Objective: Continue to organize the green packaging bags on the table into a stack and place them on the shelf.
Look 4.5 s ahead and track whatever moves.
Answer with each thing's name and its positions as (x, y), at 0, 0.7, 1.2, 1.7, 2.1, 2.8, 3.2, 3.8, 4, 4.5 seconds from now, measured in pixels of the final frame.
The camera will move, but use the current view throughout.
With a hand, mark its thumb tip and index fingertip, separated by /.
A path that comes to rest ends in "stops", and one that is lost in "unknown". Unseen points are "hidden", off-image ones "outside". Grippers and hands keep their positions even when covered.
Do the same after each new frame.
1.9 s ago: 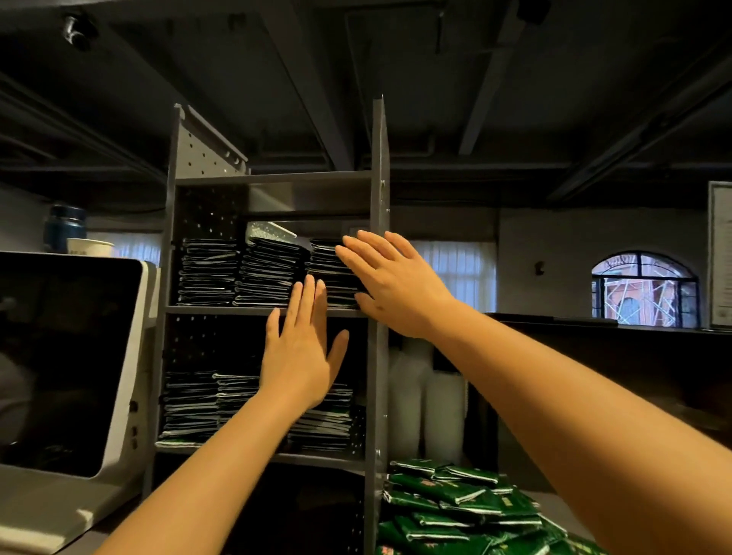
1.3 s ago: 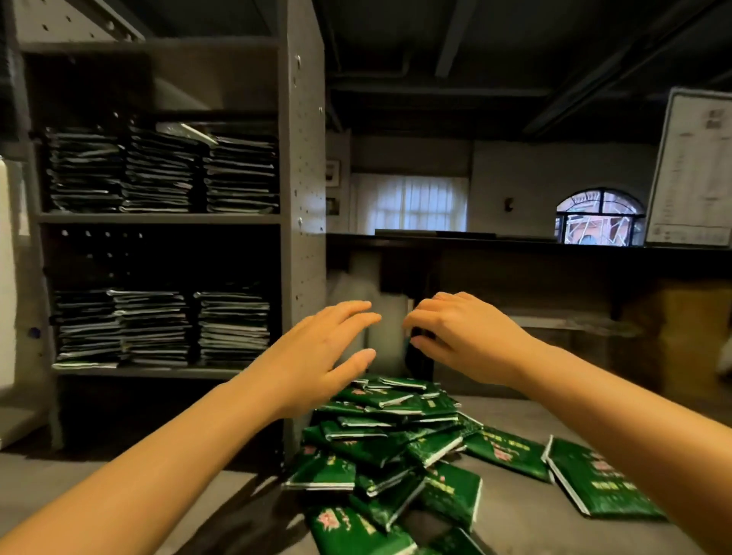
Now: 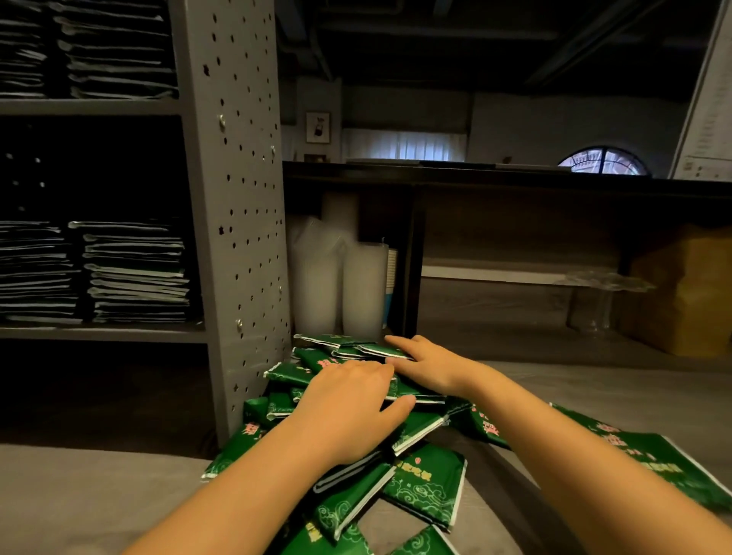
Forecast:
stack of green packaging bags: (382, 351) (483, 336) (419, 352) (387, 337) (391, 347) (401, 350) (406, 352) (364, 329) (362, 330) (373, 336)
green packaging bag: hidden hidden hidden (434, 370) (442, 372) (485, 327) (432, 348) (358, 325) (357, 326) (368, 331)
green packaging bag: hidden hidden hidden hidden hidden hidden hidden (428, 397) (426, 403) (452, 402)
left hand: (414, 390)/(400, 361) (436, 364)/(429, 325) (413, 340)/(405, 302) (372, 326)/(358, 281) (371, 324)/(359, 287) (377, 333)/(371, 297) (406, 333)/(392, 298) (354, 322)/(327, 270) (352, 324)/(324, 273) (362, 329)/(332, 276)
right hand: (384, 358)/(383, 335) (494, 331)/(475, 335) (426, 414)/(409, 338) (438, 384)/(427, 362) (434, 389)/(422, 367) (501, 334)/(508, 298) (440, 356)/(443, 314) (442, 376)/(427, 356) (428, 387)/(426, 389) (452, 399)/(469, 349)

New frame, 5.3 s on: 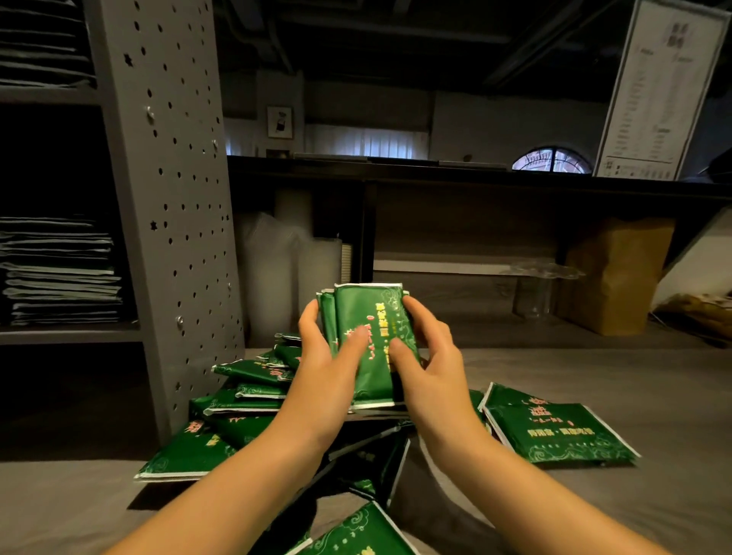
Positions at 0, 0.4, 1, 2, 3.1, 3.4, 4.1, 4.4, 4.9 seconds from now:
stack of green packaging bags: (360, 346) (321, 319) (315, 320) (350, 336) (362, 344) (404, 382) (403, 392) (393, 380) (373, 365)
green packaging bag: (375, 344) (321, 317) (315, 318) (350, 336) hidden hidden hidden hidden hidden
green packaging bag: hidden (393, 369) (390, 369) (411, 331) (365, 344) (405, 383) (406, 393) (396, 382) (376, 366)
pair of green packaging bags: (558, 429) (558, 429) (558, 429) (558, 429) (558, 429) (558, 429) (555, 437) (499, 399) (515, 351)
left hand: (360, 332)/(336, 293) (317, 319)/(282, 270) (310, 319)/(273, 270) (351, 334)/(318, 269) (365, 333)/(333, 278) (396, 362)/(375, 304) (399, 370)/(373, 310) (390, 361)/(366, 306) (368, 344)/(342, 296)
right hand: (390, 337)/(398, 292) (419, 342)/(407, 318) (400, 370)/(394, 369) (409, 322)/(381, 315) (392, 335)/(383, 293) (460, 359)/(444, 334) (513, 415)/(513, 374) (473, 372)/(489, 317) (507, 321)/(527, 293)

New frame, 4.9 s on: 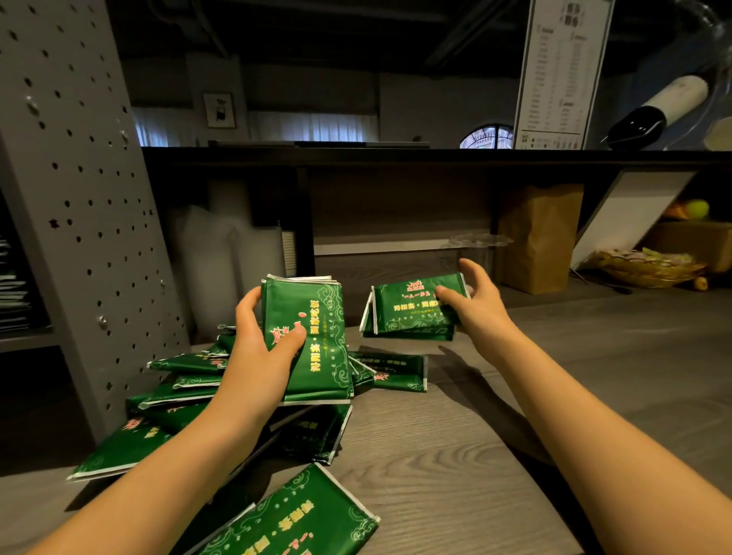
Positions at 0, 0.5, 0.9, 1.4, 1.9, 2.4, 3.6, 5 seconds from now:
stack of green packaging bags: (308, 340) (315, 375) (302, 345) (288, 333) (274, 328) (289, 338) (271, 315) (285, 326)
pair of green packaging bags: (416, 307) (347, 341) (324, 324) (298, 302) (289, 309) (284, 310) (238, 313) hidden
green packaging bag: (391, 371) (391, 371) (391, 371) (391, 371) hidden hidden (381, 371) (273, 327)
left hand: (300, 321)/(272, 278) (301, 316)/(337, 328) (313, 327)/(277, 287) (278, 305)/(239, 269) (271, 320)/(223, 265) (265, 313)/(234, 272) (265, 297)/(228, 253) (287, 302)/(225, 250)
right hand: (435, 287)/(454, 261) (367, 310)/(354, 293) (361, 289)/(379, 273) (347, 306)/(334, 303) (335, 316)/(331, 308) (341, 311)/(354, 278) (381, 362)/(380, 334) (322, 303)/(315, 274)

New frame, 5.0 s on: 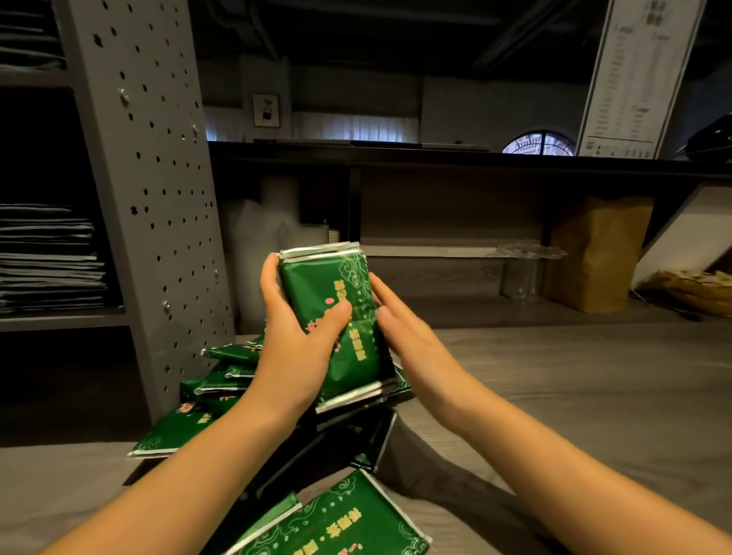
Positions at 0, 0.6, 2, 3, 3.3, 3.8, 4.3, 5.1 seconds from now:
stack of green packaging bags: (336, 326) (293, 302) (310, 321) (306, 327) (303, 320) (304, 312) (303, 311) (328, 295)
green packaging bag: (337, 328) (292, 302) (309, 321) hidden hidden hidden hidden hidden
green packaging bag: hidden (362, 373) (379, 289) (324, 313) (315, 309) (304, 309) (303, 309) (328, 293)
green packaging bag: hidden hidden (380, 383) hidden hidden (370, 380) (415, 335) (427, 291)
left hand: (342, 302)/(285, 246) (296, 278)/(241, 242) (292, 280)/(240, 262) (282, 283)/(242, 272) (328, 290)/(245, 264) (294, 286)/(247, 254) (291, 286)/(258, 263) (321, 268)/(295, 239)
right hand: (376, 306)/(368, 276) (371, 377)/(388, 374) (387, 311)/(390, 276) (335, 355)/(324, 300) (329, 353)/(310, 308) (373, 382)/(388, 346) (432, 309)/(438, 287) (440, 239)/(452, 193)

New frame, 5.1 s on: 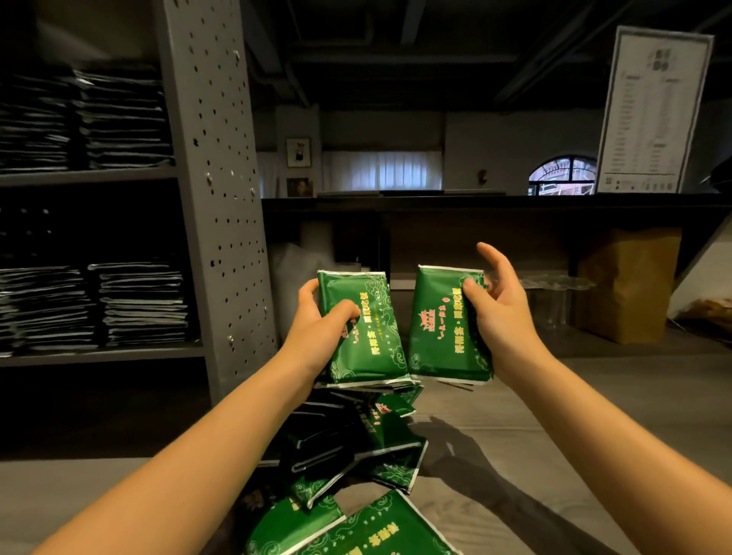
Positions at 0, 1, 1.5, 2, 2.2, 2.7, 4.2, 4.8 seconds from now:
stack of green packaging bags: (363, 328) (202, 435) (77, 491) (103, 501) (96, 448) (37, 203) outside outside
green packaging bag: (451, 324) (204, 444) (76, 510) (108, 511) (98, 455) (16, 199) hidden hidden
left hand: (357, 306)/(334, 280) (205, 432)/(168, 341) (48, 474)/(77, 385) (53, 477)/(101, 402) (35, 431)/(66, 362) (7, 186)/outside outside outside
right hand: (460, 279)/(469, 238) (179, 380)/(227, 355) (33, 498)/(125, 379) (75, 497)/(150, 374) (74, 425)/(110, 357) outside/(2, 156) outside outside

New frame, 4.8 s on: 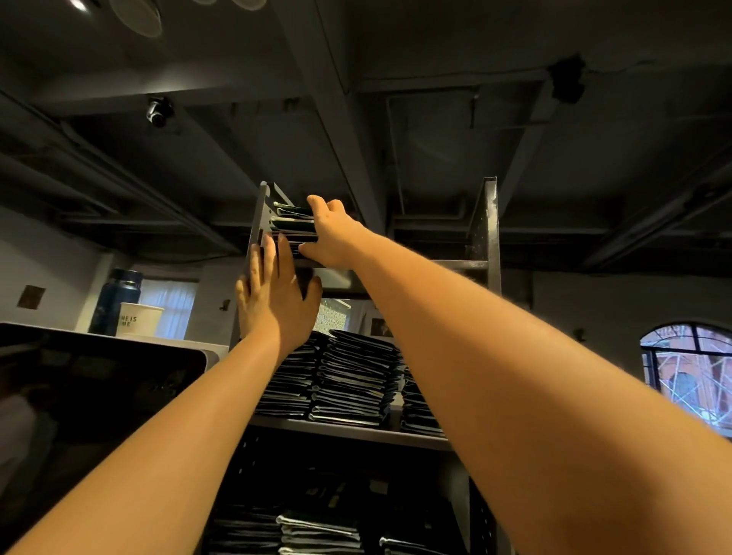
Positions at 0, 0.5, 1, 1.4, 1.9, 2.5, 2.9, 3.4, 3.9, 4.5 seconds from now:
left hand: (312, 275)/(275, 231) (365, 285)/(357, 239) (594, 470)/(540, 384) outside outside outside outside outside outside outside
right hand: (301, 247)/(308, 199) (389, 247)/(382, 221) (582, 429)/(552, 400) outside outside outside outside outside outside outside

